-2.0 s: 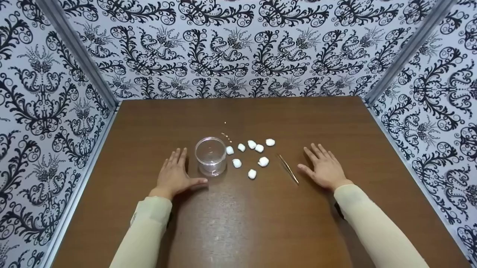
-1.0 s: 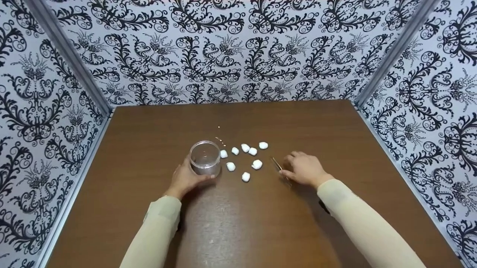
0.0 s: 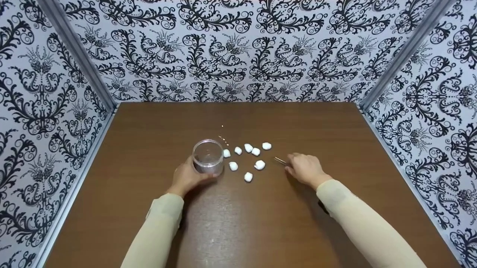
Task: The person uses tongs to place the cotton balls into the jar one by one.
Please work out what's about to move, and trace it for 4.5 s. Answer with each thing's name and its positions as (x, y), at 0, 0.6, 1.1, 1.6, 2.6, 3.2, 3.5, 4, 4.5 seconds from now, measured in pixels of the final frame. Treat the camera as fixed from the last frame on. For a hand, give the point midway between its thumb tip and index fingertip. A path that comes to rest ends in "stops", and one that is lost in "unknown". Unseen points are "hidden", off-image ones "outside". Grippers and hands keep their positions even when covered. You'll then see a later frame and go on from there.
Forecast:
metal tongs: (285, 163) (283, 162) (275, 165) (274, 167) (276, 160) (242, 144) (228, 150) (233, 152) (263, 158)
white cotton ball: (259, 165) (259, 165) (259, 165) (259, 165) (261, 159) (227, 142) (213, 150) (217, 169) (217, 169)
right hand: (289, 167) (287, 167) (281, 169) (280, 171) (281, 164) (249, 148) (235, 153) (239, 155) (269, 161)

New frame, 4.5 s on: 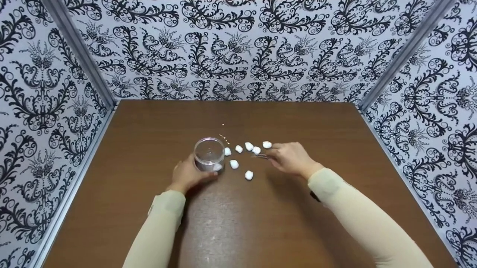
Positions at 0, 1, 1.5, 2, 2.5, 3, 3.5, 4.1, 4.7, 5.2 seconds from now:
metal tongs: (265, 156) (267, 172) (264, 174) (264, 172) (263, 173) (262, 174) (265, 171) (269, 164) (252, 141) (228, 146)
white cotton ball: (249, 175) (249, 175) (249, 175) (249, 175) (249, 175) (248, 175) (251, 173) (254, 166) (238, 141) (214, 149)
right hand: (270, 160) (272, 176) (271, 177) (271, 177) (270, 177) (270, 178) (272, 175) (275, 168) (258, 145) (236, 149)

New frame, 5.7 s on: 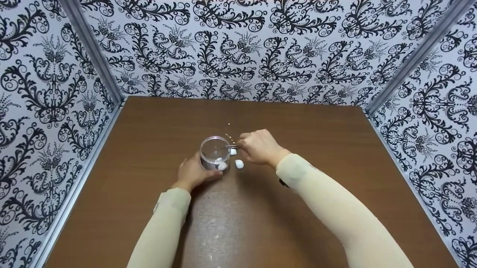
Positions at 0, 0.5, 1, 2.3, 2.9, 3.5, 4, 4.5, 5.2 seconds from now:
metal tongs: (236, 147) (270, 142) (286, 145) (284, 144) (265, 138) (236, 145) (234, 148) (241, 143) (277, 148)
white cotton ball: (273, 146) (273, 146) (273, 146) (272, 142) (252, 137) (223, 145) (225, 158) stops
right hand: (244, 150) (276, 147) (294, 151) (293, 149) (272, 142) (244, 148) (243, 150) (249, 147) (284, 153)

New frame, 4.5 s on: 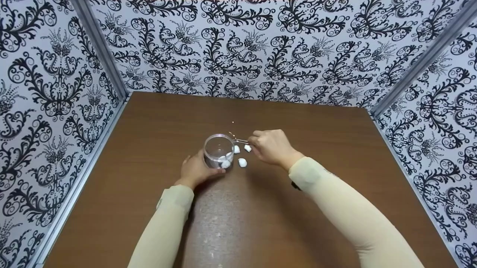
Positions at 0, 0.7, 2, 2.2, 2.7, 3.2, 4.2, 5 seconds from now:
metal tongs: (245, 141) (281, 148) (276, 152) (276, 152) (278, 150) (274, 143) (241, 143) (241, 144)
white cotton ball: (265, 150) (265, 150) (265, 150) (265, 150) (267, 149) (262, 141) (227, 143) hidden
right hand: (253, 145) (288, 153) (283, 157) (284, 156) (286, 155) (283, 147) (251, 147) (252, 148)

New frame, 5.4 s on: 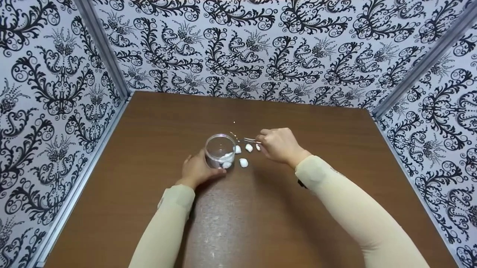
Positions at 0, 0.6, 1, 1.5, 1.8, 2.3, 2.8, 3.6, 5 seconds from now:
metal tongs: (255, 141) (273, 145) (276, 146) (273, 146) (271, 146) (270, 147) (270, 147) (267, 140) (238, 147)
white cotton ball: (259, 147) (259, 147) (259, 147) (259, 147) (259, 147) (259, 146) (259, 146) (254, 138) (225, 147)
right hand: (262, 144) (280, 149) (283, 151) (281, 151) (278, 152) (276, 154) (280, 152) (276, 144) (247, 151)

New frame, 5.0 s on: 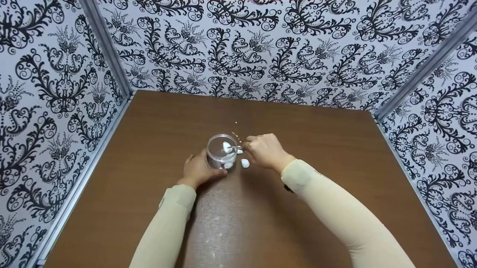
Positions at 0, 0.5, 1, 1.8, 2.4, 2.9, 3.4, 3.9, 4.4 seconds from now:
metal tongs: (240, 147) (246, 143) (269, 144) (266, 149) (262, 151) (266, 149) (274, 147) (271, 147) (270, 145)
white cotton ball: (227, 147) (212, 161) stops
white cotton ball: (251, 148) (251, 148) (251, 148) (251, 148) (251, 149) (254, 148) (261, 145) (257, 145) (256, 144)
right hand: (249, 151) (255, 147) (275, 149) (273, 153) (269, 154) (276, 153) (285, 152) (280, 151) (278, 150)

